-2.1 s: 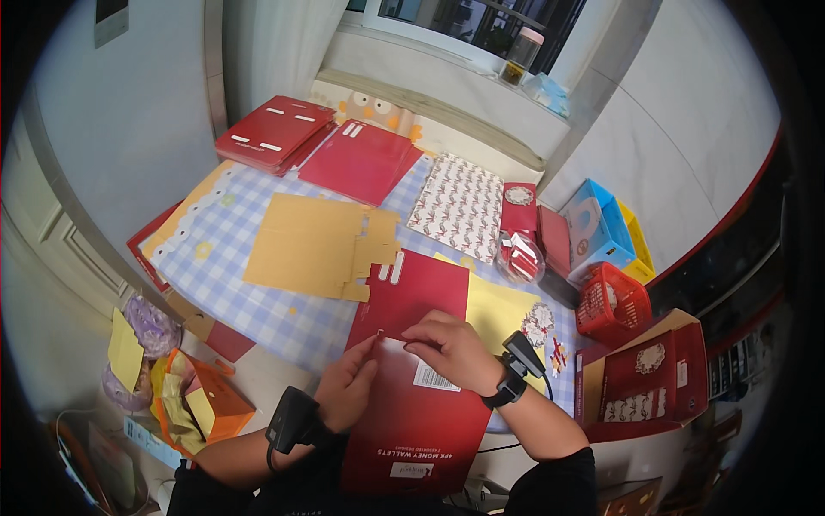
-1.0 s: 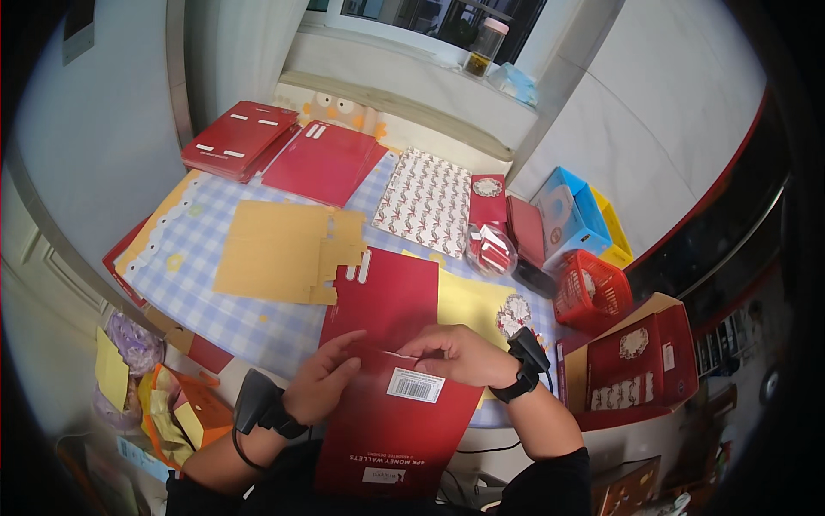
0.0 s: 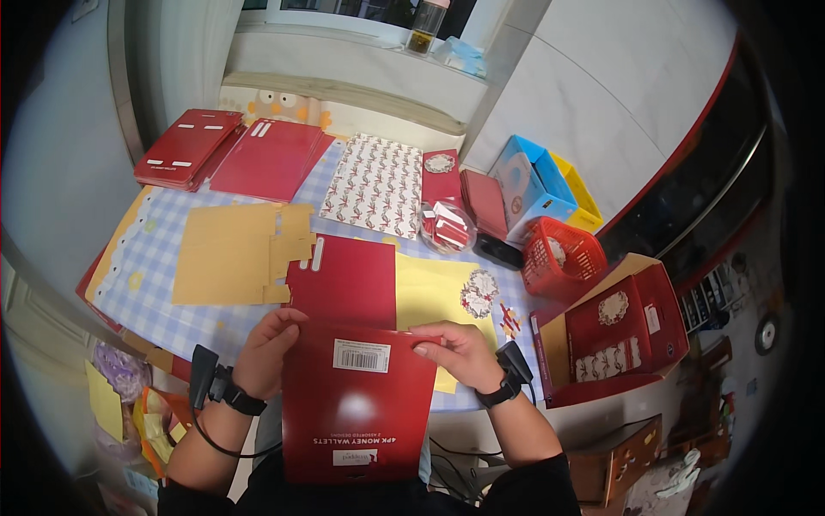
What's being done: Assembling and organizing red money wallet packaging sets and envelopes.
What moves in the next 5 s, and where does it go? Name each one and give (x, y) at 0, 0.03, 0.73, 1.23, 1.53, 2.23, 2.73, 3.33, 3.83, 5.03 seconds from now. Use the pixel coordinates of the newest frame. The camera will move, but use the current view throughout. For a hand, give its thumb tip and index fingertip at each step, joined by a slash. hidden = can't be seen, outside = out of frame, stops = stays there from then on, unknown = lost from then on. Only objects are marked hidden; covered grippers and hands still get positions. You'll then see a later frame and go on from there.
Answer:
red money wallet package: (357, 402) (357, 403) (355, 401) (360, 406) (371, 416) (384, 439) (381, 438) (364, 313) stops
left hand: (295, 330)/(303, 318) (295, 329)/(302, 318) (290, 324)/(298, 315) (293, 334)/(297, 322) (291, 363)/(301, 348) (319, 416)/(347, 407) (319, 420)/(347, 406) (308, 384)/(309, 365) (333, 380)/(337, 358) (347, 375)/(344, 365)
right hand: (420, 353)/(411, 333) (420, 352)/(411, 334) (426, 344)/(421, 327) (437, 358)/(434, 344) (442, 385)/(433, 371) (455, 425)/(452, 408) (470, 425)/(470, 403) (430, 371)/(423, 364) (403, 384)/(405, 364) (368, 380)/(371, 365)

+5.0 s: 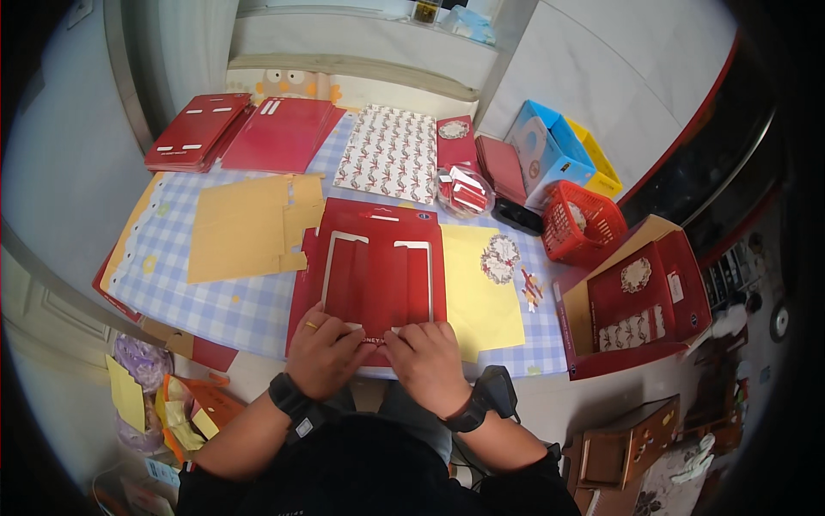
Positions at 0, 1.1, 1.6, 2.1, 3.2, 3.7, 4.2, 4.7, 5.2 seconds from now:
red money wallet package: (380, 275) (378, 272) (376, 270) (377, 269) (376, 269) (373, 269) (373, 265) (381, 268) (372, 253)
left hand: (366, 346)/(362, 335) (319, 343)/(320, 327) (328, 342)/(320, 324) (320, 341)/(321, 325) (334, 342)/(349, 331) (320, 341)/(318, 316) (315, 335)/(312, 315) (328, 337)/(313, 303) (314, 337)/(277, 283)
right hand: (387, 350)/(390, 335) (446, 346)/(440, 332) (426, 344)/(427, 328) (459, 340)/(442, 328) (446, 354)/(429, 332) (439, 344)/(434, 327) (443, 338)/(441, 318) (446, 306)/(443, 289) (453, 312)/(448, 276)

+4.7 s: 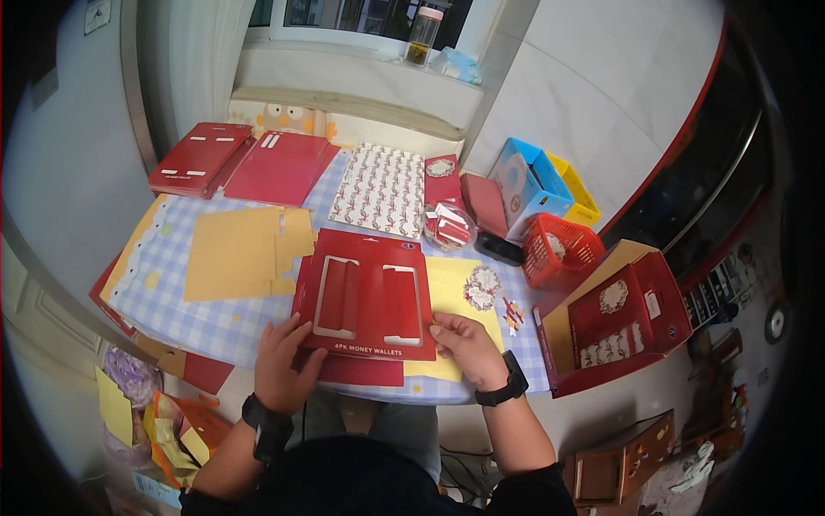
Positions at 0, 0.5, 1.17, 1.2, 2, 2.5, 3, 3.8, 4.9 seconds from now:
red money wallet package: (371, 295) (364, 280) (369, 278) (366, 283) (373, 339) (409, 353) (403, 417) (392, 427) (398, 417)
left hand: (321, 357)/(308, 325) (310, 354)/(279, 303) (330, 363)/(282, 289) (331, 362)/(281, 286) (328, 396)/(324, 394) (309, 310)/(310, 283) (349, 344)/(357, 322) (357, 353)/(361, 347) (353, 345)/(364, 337)
right hand: (431, 330)/(429, 316) (437, 334)/(432, 303) (435, 343)/(425, 314) (435, 342)/(425, 313) (515, 315)/(459, 284) (567, 310)/(544, 249) (462, 339)/(456, 331) (444, 359)/(446, 354) (452, 350)/(446, 344)

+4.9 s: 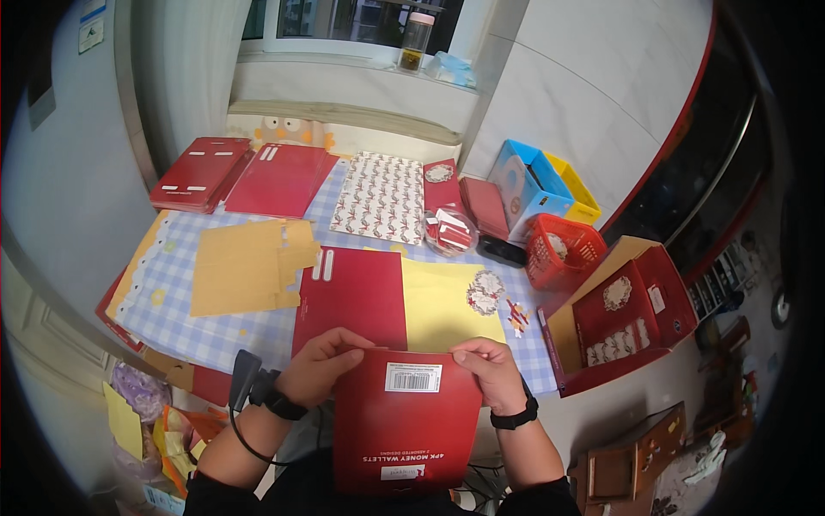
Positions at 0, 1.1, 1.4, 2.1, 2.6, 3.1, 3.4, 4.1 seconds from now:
red money wallet package: (406, 423) (391, 424) (393, 424) (385, 411) stops
left hand: (359, 354)/(369, 346) (355, 354)/(363, 347) (356, 354)/(363, 350) (347, 338)/(357, 334) (355, 349)/(365, 344) stops
right hand: (457, 355)/(451, 349) (440, 357)/(434, 353) (441, 362)/(434, 357) (480, 312)/(486, 297) (456, 308)/(457, 302) (451, 298)/(455, 298) stops

